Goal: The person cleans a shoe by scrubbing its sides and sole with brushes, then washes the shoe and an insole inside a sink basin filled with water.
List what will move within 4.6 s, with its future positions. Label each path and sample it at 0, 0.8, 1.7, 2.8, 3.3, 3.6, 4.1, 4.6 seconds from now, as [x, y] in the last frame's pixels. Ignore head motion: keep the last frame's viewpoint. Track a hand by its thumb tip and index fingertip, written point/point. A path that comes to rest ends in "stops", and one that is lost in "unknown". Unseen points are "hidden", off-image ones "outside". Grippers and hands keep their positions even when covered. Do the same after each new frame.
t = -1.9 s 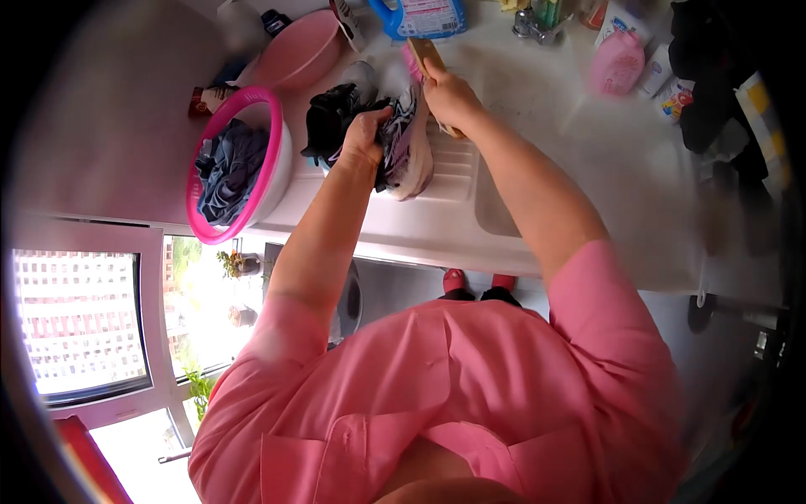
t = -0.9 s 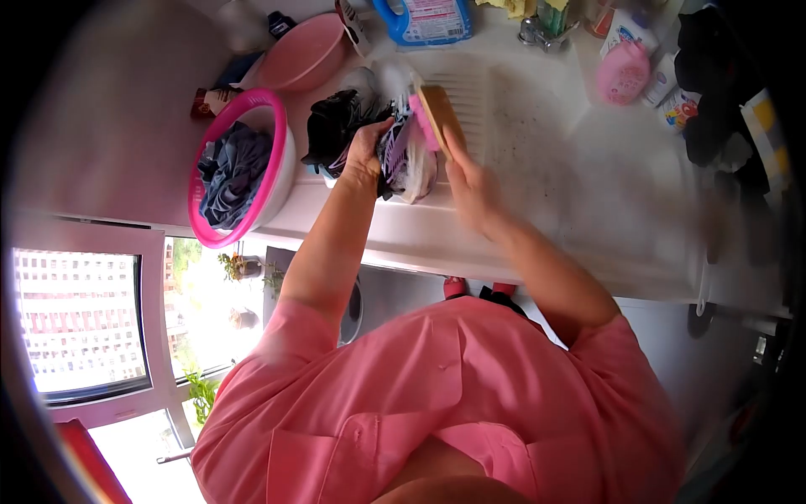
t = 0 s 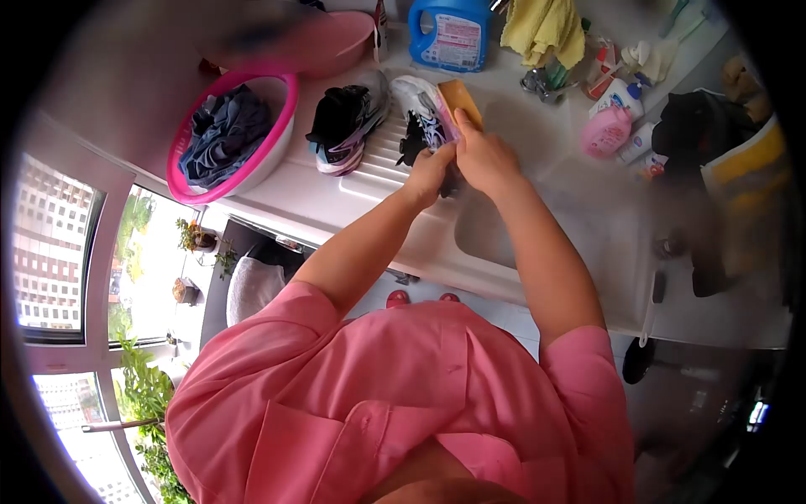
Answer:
black, white and purple sneaker: [426, 121] [438, 123] [449, 130] [435, 132] [429, 132] [431, 140] stops
wooden brush with pink bristles: [461, 111] [505, 124] [518, 172] [471, 123] [460, 122] [445, 125] [472, 116] [461, 91]
left hand: [453, 136]/[462, 146] [473, 130]/[485, 133] [464, 131]/[477, 131] [417, 133]/[419, 150] [411, 134]/[408, 143] [414, 134]/[410, 143] [407, 130]/[401, 142] [414, 134]/[402, 143]
right hand: [464, 137]/[463, 111] [499, 148]/[507, 123] [516, 187]/[523, 165] [477, 143]/[475, 119] [467, 148]/[466, 123] [457, 165]/[453, 131] [480, 127]/[473, 113] [468, 91]/[458, 81]

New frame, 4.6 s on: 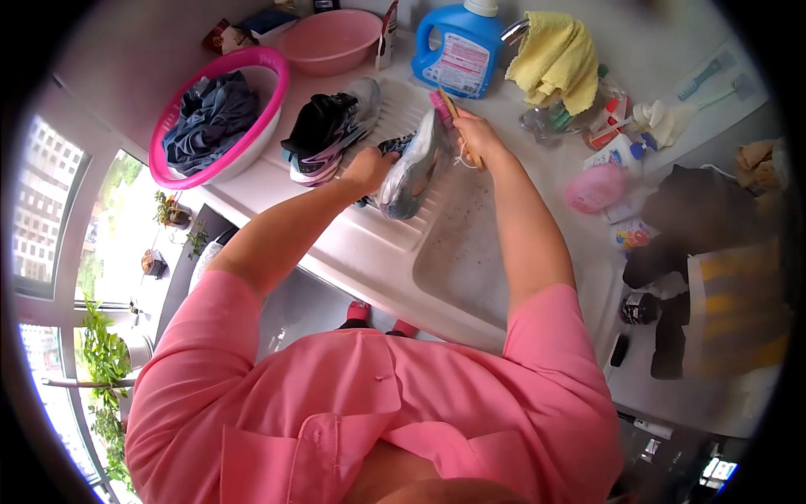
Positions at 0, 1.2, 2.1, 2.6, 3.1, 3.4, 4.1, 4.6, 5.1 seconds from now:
black, white and purple sneaker: [409, 166] [420, 169] [216, 232] [314, 131] [308, 138] stops
black, white and purple sneaker: [327, 130] [327, 130] [352, 135] [451, 183] [439, 193] [437, 190] [455, 174] [450, 160] [464, 175]
wooden brush with pink bristles: [453, 118] [501, 181] [381, 71] [552, 152] [517, 204] [503, 199] [485, 232] [468, 219] [486, 240]
left hand: [396, 155]/[384, 161] [414, 205]/[421, 197] [216, 286]/[214, 278] [310, 160]/[309, 150] [403, 178]/[444, 198] [385, 168]/[447, 179] [428, 141]/[429, 163] [432, 119]/[426, 141] [460, 145]/[443, 151]
right hand: [460, 121]/[453, 107] [489, 213]/[507, 183] [371, 117]/[404, 74] [499, 184]/[559, 155] [470, 232]/[539, 203] [473, 239]/[538, 208] [473, 228]/[470, 216] [464, 216]/[466, 218] [481, 193]/[483, 190]

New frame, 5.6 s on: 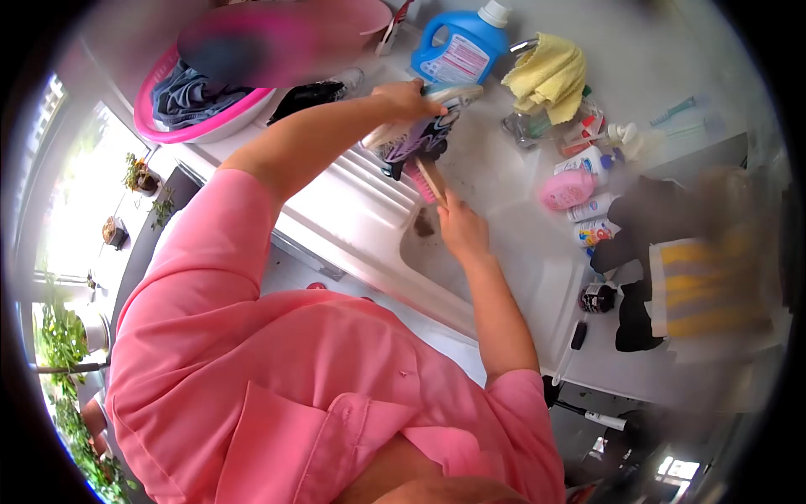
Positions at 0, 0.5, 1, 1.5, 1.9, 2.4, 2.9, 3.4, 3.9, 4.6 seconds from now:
black, white and purple sneaker: [418, 126] [395, 154] [383, 146] [375, 136] [390, 146] [391, 137] [420, 148] [410, 139] [408, 139] [404, 136]
wooden brush with pink bristles: [431, 185] [446, 137] [444, 114] [454, 121] [464, 123] [471, 122] [486, 110] [449, 149] [453, 130] [443, 139]
left hand: [445, 112]/[417, 88] [421, 129]/[391, 122] [413, 134]/[384, 121] [402, 127]/[372, 113] [413, 120]/[409, 104] [412, 164]/[403, 151] [418, 101]/[436, 130] [421, 99]/[435, 112] [413, 112]/[422, 116] [406, 101]/[409, 105]
right hand: [443, 212]/[452, 193] [452, 173]/[457, 144] [436, 138]/[450, 116] [445, 135]/[459, 122] [452, 130]/[475, 120] [449, 125]/[478, 118] [486, 124]/[496, 111] [436, 181]/[451, 158] [447, 155]/[457, 134] [433, 161]/[448, 141]

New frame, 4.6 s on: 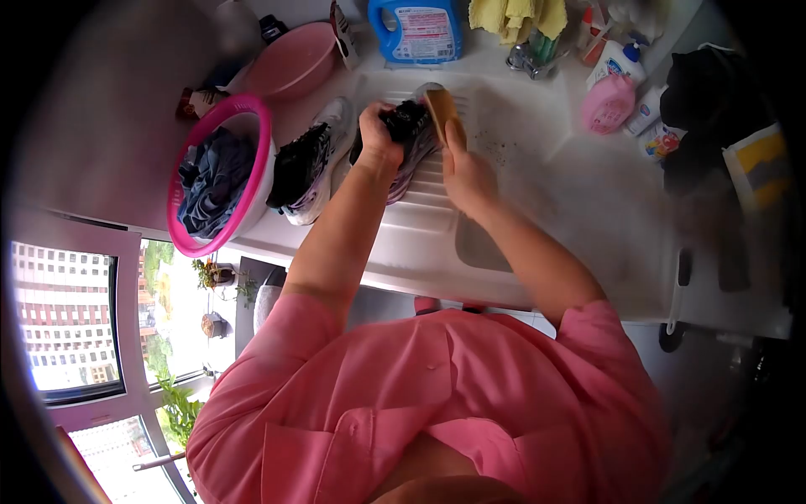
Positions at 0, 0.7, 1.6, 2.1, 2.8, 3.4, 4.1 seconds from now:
black, white and purple sneaker: [408, 137] [413, 131] [422, 132] [426, 138] [418, 129] [406, 123] [402, 118]
wooden brush with pink bristles: [445, 121] [464, 105] [453, 91] [445, 86] [455, 82] [445, 113] [450, 98]
left hand: [388, 104]/[395, 106] [380, 87]/[408, 89] [404, 83]/[439, 94] [417, 84]/[456, 98] [386, 79]/[427, 85] [369, 89]/[404, 85] [365, 80]/[398, 77]
right hand: [446, 150]/[451, 120] [469, 117]/[475, 96] [468, 109]/[463, 86] [469, 102]/[457, 82] [461, 116]/[461, 85] [438, 134]/[452, 116] [443, 105]/[463, 92]

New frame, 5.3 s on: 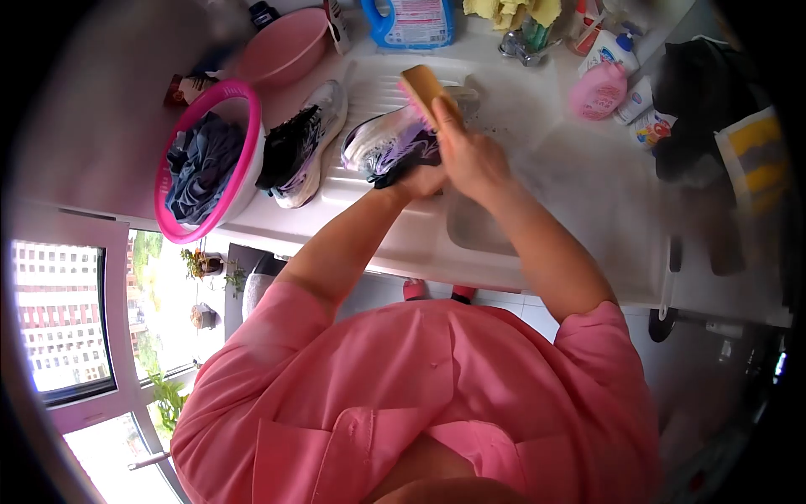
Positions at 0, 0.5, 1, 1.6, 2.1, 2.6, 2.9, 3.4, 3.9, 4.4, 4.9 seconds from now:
black, white and purple sneaker: [401, 140] [394, 139] [384, 126] [400, 142] [397, 140] [448, 34] [417, 104] [400, 123] stops
wooden brush with pink bristles: [429, 101] [418, 109] [443, 115] [391, 110] [351, 92] [505, 14] [485, 132] [468, 144] [410, 93] [371, 67] [363, 76]
left hand: [465, 158]/[460, 146] [446, 157]/[447, 140] [376, 127]/[379, 131] [392, 128]/[396, 130] [398, 124]/[402, 134] [440, 72]/[465, 53] [424, 142]/[431, 134] [421, 135]/[433, 145] [408, 134]/[421, 161] [404, 139]/[412, 161] [404, 138]/[411, 162]
right hand: [441, 136]/[442, 99] [446, 138]/[429, 104] [477, 143]/[449, 112] [435, 123]/[399, 108] [378, 107]/[357, 83] [502, 63]/[514, 20] [489, 167]/[501, 132] [492, 181]/[486, 139] [427, 104]/[414, 81] [366, 65]/[375, 63] [365, 77]/[370, 70]

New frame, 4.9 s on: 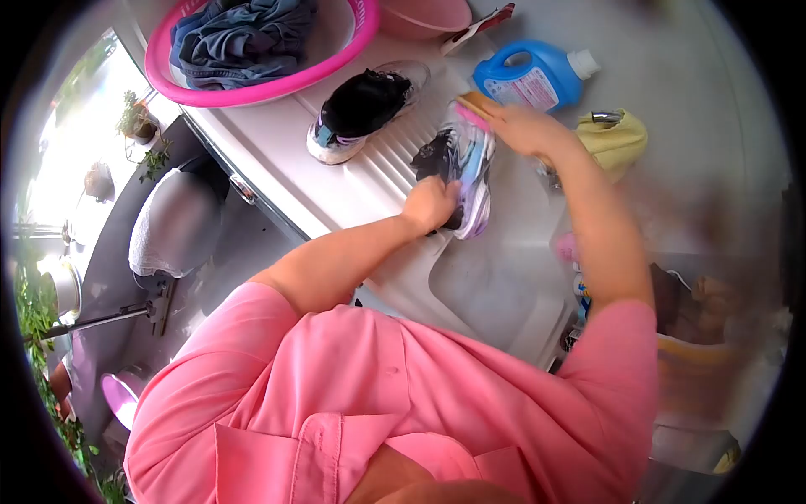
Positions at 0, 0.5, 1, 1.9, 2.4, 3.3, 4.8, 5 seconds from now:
black, white and purple sneaker: [460, 164] [461, 168] [457, 167] [460, 161] [483, 178] [482, 242] [455, 255] [451, 259]
wooden brush with pink bristles: [480, 111] [475, 101] [488, 125] [495, 194] [507, 280] [520, 295] hidden hidden
left hand: [459, 182]/[440, 199] [462, 181]/[443, 201] [456, 182]/[441, 202] [466, 193]/[460, 209] [485, 175]/[489, 179] [477, 260]/[468, 251] [471, 243]/[460, 237] [468, 202]/[460, 208]
right hand: [487, 118]/[485, 110] [479, 103]/[475, 95] [491, 156]/[498, 124] [477, 218]/[505, 195] [486, 312]/[507, 290] [516, 316]/[531, 298] [477, 219]/[469, 219] [471, 253]/[470, 242]

